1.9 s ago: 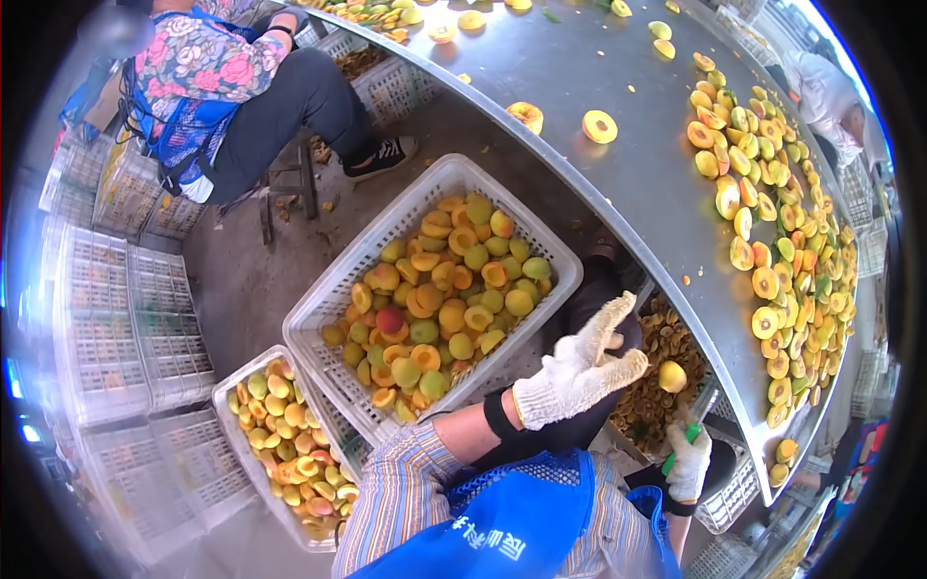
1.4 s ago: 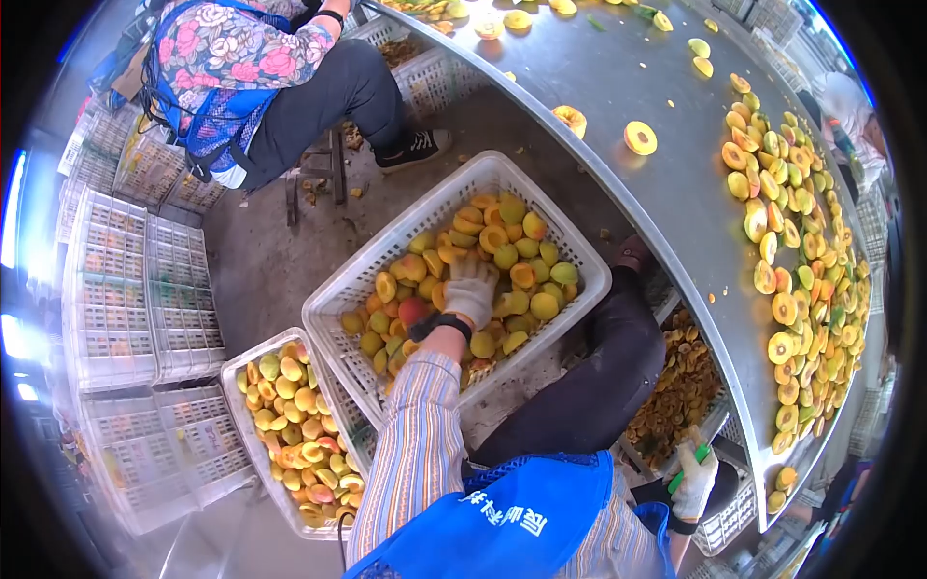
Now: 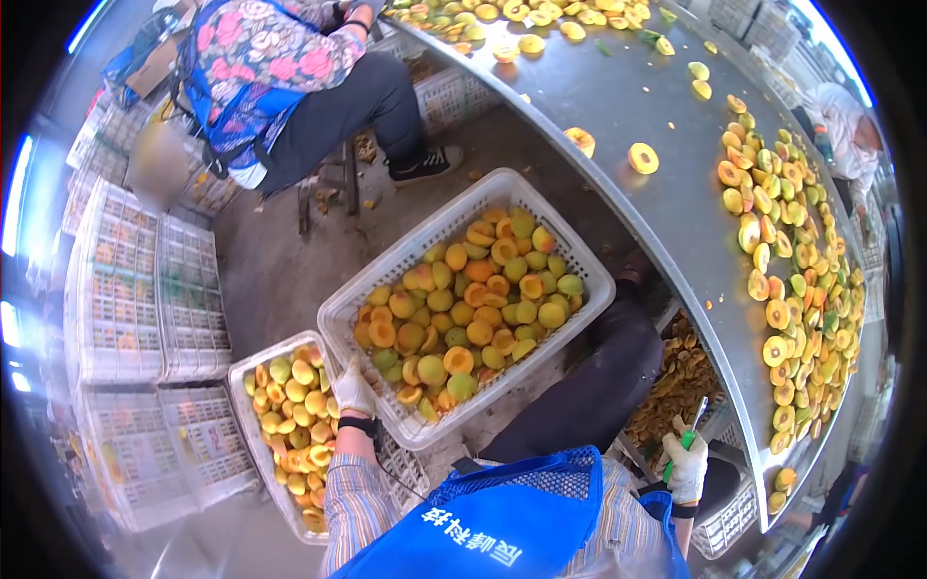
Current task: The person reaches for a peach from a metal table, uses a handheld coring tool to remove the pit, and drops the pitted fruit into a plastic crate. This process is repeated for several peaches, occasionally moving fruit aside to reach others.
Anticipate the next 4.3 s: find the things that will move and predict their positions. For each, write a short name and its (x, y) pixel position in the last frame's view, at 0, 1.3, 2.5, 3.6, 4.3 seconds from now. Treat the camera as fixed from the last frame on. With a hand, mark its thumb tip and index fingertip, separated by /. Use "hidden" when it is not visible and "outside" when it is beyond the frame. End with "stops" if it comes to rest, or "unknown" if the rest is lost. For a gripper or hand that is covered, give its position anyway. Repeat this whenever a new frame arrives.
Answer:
green-handled coring tool: (687, 439) (683, 424) (677, 424) (797, 477) hidden
large white crate of peach halves: (465, 307) (494, 290) (503, 285) (566, 294) (566, 294)
bunch of peach halves: hidden hidden hidden (803, 383) (781, 355)
left hand: (354, 354)/(364, 367) (375, 323)/(382, 346) (395, 332)/(397, 345) (782, 329)/(797, 303) (780, 301)/(779, 271)
right hand: (671, 436)/(677, 420) (672, 434)/(670, 435) (663, 436)/(663, 441) (786, 489)/(786, 487) (784, 402)/(785, 402)

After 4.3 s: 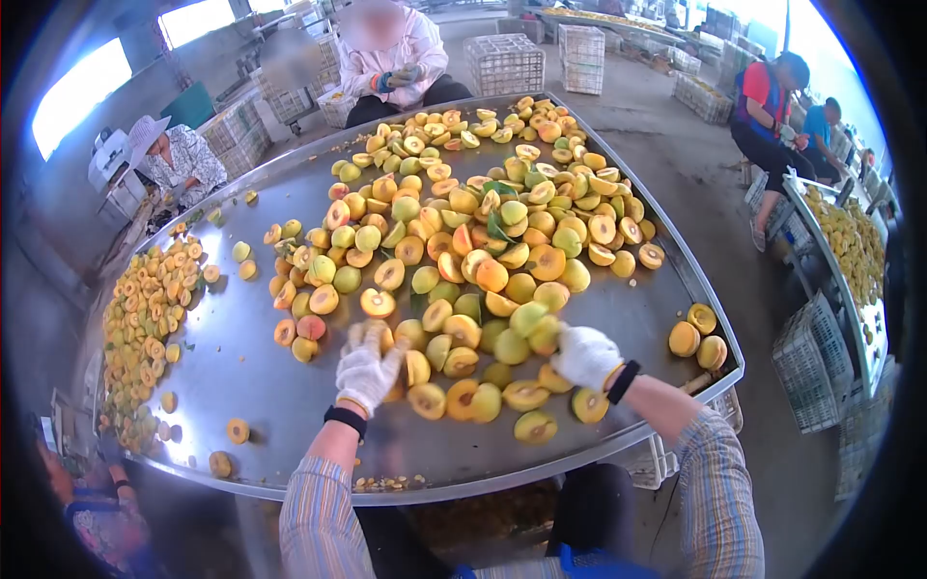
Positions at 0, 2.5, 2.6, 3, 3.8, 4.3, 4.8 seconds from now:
green-handled coring tool: hidden (516, 573) (533, 569) (494, 568) outside (506, 548) (495, 553)
peach half: hidden outside (445, 574) (461, 568) outside hidden hidden
bunch of peach halves: (478, 362) (452, 398) stops
left hand: (407, 349)/(383, 327) (366, 577)/(415, 572) (400, 562)/(431, 547) (412, 555)/(452, 540) (419, 567)/(460, 576) (294, 542)/(267, 533) (406, 471)/(390, 442)
right hand: (554, 357)/(563, 345) outside/(513, 563) outside/(524, 561) outside/(497, 553) outside (496, 578)/(499, 564) outside/(490, 559)

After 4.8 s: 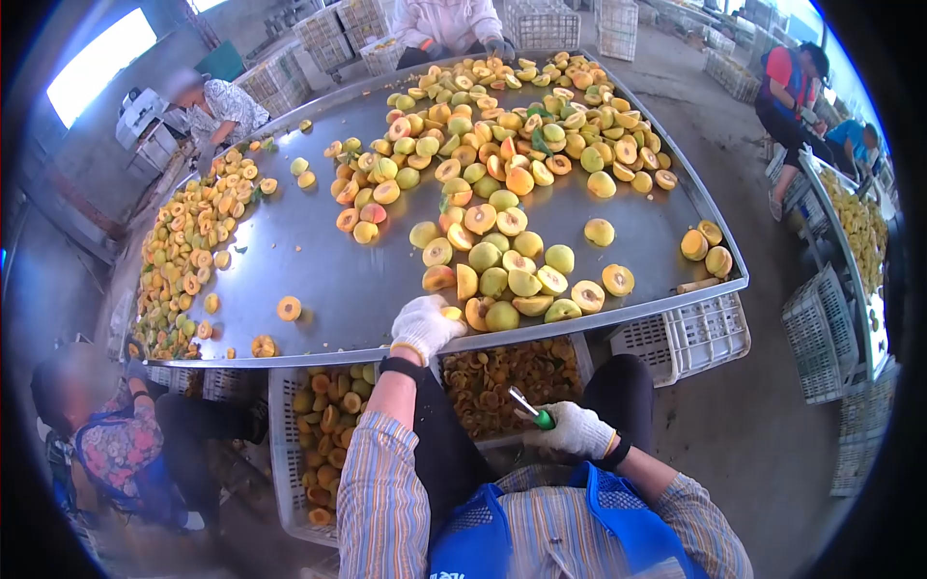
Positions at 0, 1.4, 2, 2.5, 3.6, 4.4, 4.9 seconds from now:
green-handled coring tool: (533, 411) (534, 411) (526, 440) (532, 424) (520, 435) (529, 398) (524, 418)
peach half: (450, 313) (517, 420) (497, 449) (509, 428) (513, 434) hidden hidden
left hand: (456, 327)/(442, 303) (479, 402)/(510, 385) (460, 401)/(507, 409) (451, 389)/(512, 390) (510, 383)/(529, 409) (348, 377)/(326, 372) (490, 314)/(473, 300)
right hand: (527, 439)/(527, 423) (545, 423)/(540, 410) (550, 438)/(537, 420) (539, 457)/(541, 444) (525, 450)/(528, 437) (533, 423)/(540, 411) (528, 441)/(531, 422)

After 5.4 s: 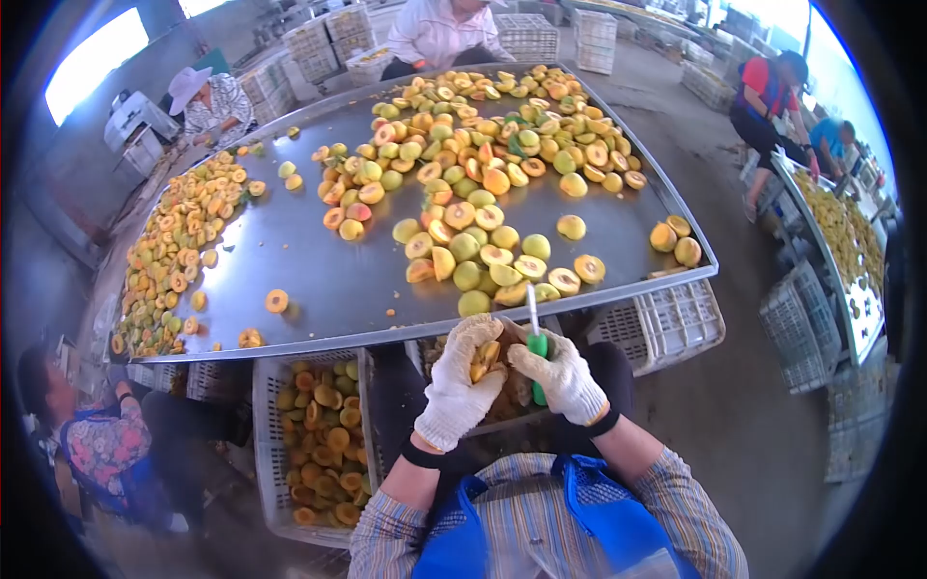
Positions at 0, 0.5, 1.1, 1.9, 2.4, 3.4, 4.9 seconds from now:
green-handled coring tool: (536, 336) (549, 343) (515, 396) (514, 401) (514, 406) (517, 381) (513, 397)
peach half: (485, 359) (485, 375) (471, 373) (488, 385) (492, 389) hidden hidden
peach half: (474, 304) (474, 304) (474, 304) (474, 304) (474, 304) (474, 304) (494, 391)
left hand: (498, 367)/(494, 329) (488, 381)/(489, 344) (442, 363)/(472, 344) (449, 361)/(489, 352) (459, 363)/(494, 356) (379, 347)/(356, 333) (464, 374)/(490, 359)
right hand: (513, 353)/(503, 342) (522, 371)/(514, 339) (516, 413)/(515, 374) (521, 420)/(517, 395) (520, 420)/(518, 410) (523, 403)/(530, 394) (521, 413)/(516, 393)

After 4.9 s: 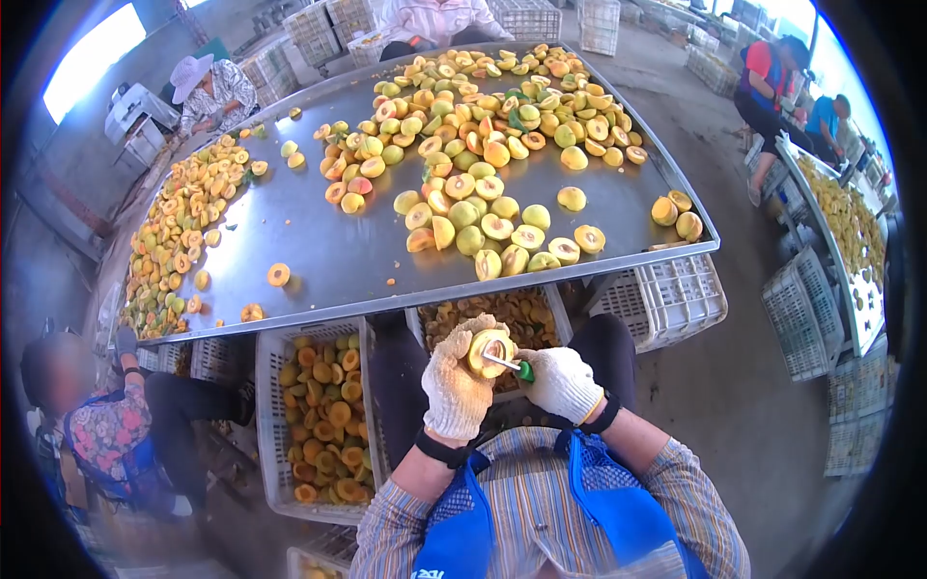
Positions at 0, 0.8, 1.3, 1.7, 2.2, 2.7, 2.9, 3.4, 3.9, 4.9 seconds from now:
green-handled coring tool: (511, 365) (519, 365) (512, 374) (517, 376) (511, 374) (507, 376) (506, 386) (516, 357) (515, 371) (521, 351)
peach half: (491, 353) (496, 355) (494, 361) (503, 361) (496, 352) (495, 352) (496, 358) (410, 345) hidden hidden
peach half: (487, 265) (487, 265) (487, 265) (487, 265) (487, 265) (487, 265) (487, 265) (487, 265) (494, 237) (501, 309)
left hand: (461, 336)/(487, 322) (466, 325)/(496, 325) (459, 319)/(498, 330) (473, 318)/(504, 333) (468, 306)/(501, 328) (465, 310)/(498, 330) (482, 308)/(510, 338) (374, 318)/(404, 317) (491, 266)/(504, 254) (462, 310)/(493, 297)
right hand: (520, 381)/(515, 360) (533, 381)/(529, 366) (526, 387)/(517, 373) (521, 382)/(515, 369) (512, 396)/(509, 388) (503, 390)/(508, 382) (496, 417)/(493, 407) (520, 385)/(529, 382) (522, 394)/(526, 382) (517, 367)/(521, 332)

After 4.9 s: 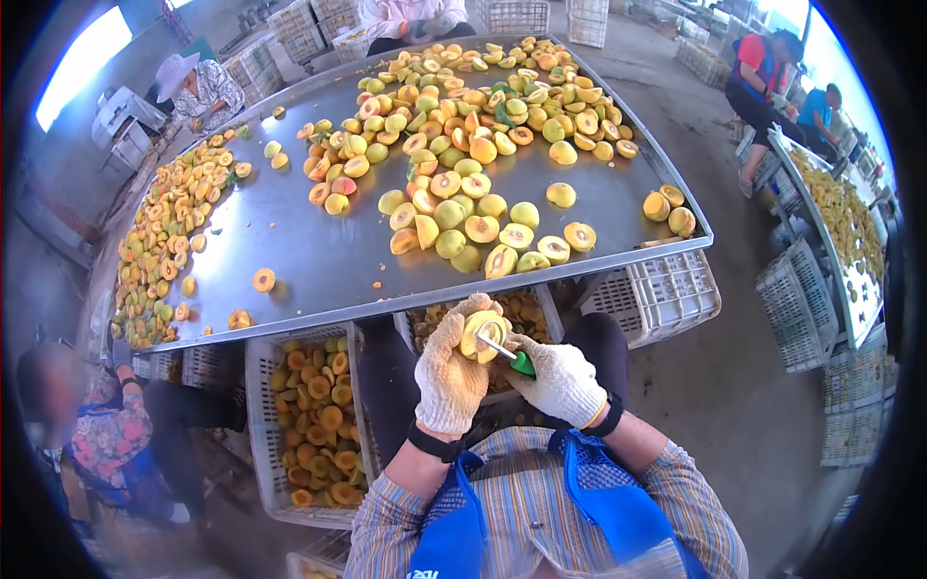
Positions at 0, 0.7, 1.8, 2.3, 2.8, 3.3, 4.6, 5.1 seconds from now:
green-handled coring tool: (510, 356) (512, 380) (512, 363) (506, 388) (520, 346) (509, 365) (504, 371) (512, 377)
peach half: (482, 336) (502, 361) (379, 356) hidden hidden hidden hidden hidden
peach half: (501, 261) (501, 261) (501, 261) (507, 259) (437, 264) (479, 344) (481, 358) (491, 367)
left hand: (448, 319)/(480, 303) (478, 318)/(505, 337) (353, 329)/(374, 331) (501, 261)/(521, 247) (417, 257)/(441, 253) (444, 331)/(471, 312) (448, 339)/(482, 321) (464, 344)/(491, 335)
right hand: (506, 373)/(510, 337) (516, 386)/(512, 380) (514, 391)/(522, 386) (515, 406)/(510, 387) (518, 368)/(519, 349) (507, 383)/(507, 356) (501, 386)/(506, 377) (519, 386)/(520, 380)

